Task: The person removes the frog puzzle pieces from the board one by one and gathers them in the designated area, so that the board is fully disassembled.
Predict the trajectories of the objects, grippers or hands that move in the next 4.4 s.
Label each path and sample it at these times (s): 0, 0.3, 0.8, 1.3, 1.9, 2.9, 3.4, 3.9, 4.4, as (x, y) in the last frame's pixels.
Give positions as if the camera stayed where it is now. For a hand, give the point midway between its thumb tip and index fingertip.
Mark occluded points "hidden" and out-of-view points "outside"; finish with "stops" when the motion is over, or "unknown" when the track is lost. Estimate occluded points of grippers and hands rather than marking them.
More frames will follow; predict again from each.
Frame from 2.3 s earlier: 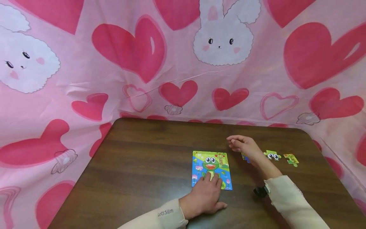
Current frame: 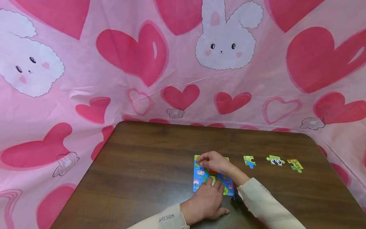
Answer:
blue puzzle piece with pink lotus: (201, 172) (201, 172) (201, 172) (201, 172) (201, 172) (210, 167) (226, 163) (245, 167) (254, 172)
right hand: (199, 165) (198, 166) (198, 167) (200, 168) (199, 168) (207, 162) (225, 159) (244, 161) (253, 166)

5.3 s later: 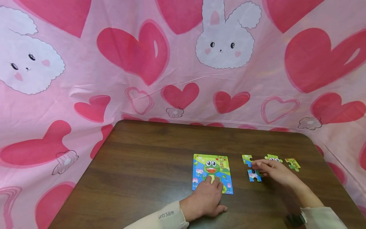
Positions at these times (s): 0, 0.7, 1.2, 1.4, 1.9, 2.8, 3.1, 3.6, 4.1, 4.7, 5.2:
right hand: (256, 165) (238, 156) (218, 155) (213, 156) (210, 157) (210, 161) (210, 163) (209, 162) (208, 165) (207, 165) (208, 161)

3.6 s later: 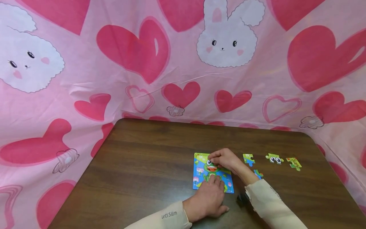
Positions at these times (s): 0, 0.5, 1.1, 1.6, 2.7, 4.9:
frog mouth puzzle piece: (212, 170) (212, 170) (211, 169) (211, 166) (222, 163) (279, 176)
right hand: (210, 161) (209, 164) (208, 165) (208, 160) (219, 153) (277, 168)

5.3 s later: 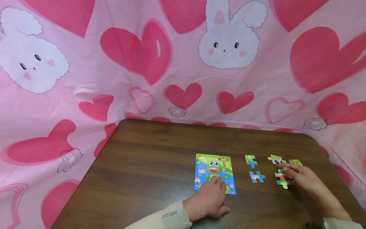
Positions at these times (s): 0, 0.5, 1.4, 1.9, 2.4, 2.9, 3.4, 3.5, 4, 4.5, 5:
right hand: (284, 168) (286, 165) (266, 154) (245, 152) (231, 155) (226, 158) (224, 160) (223, 161) (224, 165) (223, 169) (222, 170)

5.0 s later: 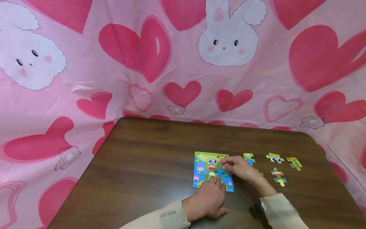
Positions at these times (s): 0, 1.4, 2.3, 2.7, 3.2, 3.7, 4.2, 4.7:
blue and green pond puzzle piece: (226, 168) (261, 160) (294, 171) (299, 175) (301, 178) stops
right hand: (221, 168) (258, 156) (294, 166) (300, 168) (306, 170) unknown

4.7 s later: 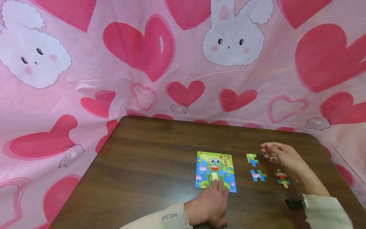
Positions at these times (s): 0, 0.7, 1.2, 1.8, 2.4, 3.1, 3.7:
right hand: (265, 147) (225, 148) (212, 156) (201, 163) (201, 167) (202, 175) (203, 171)

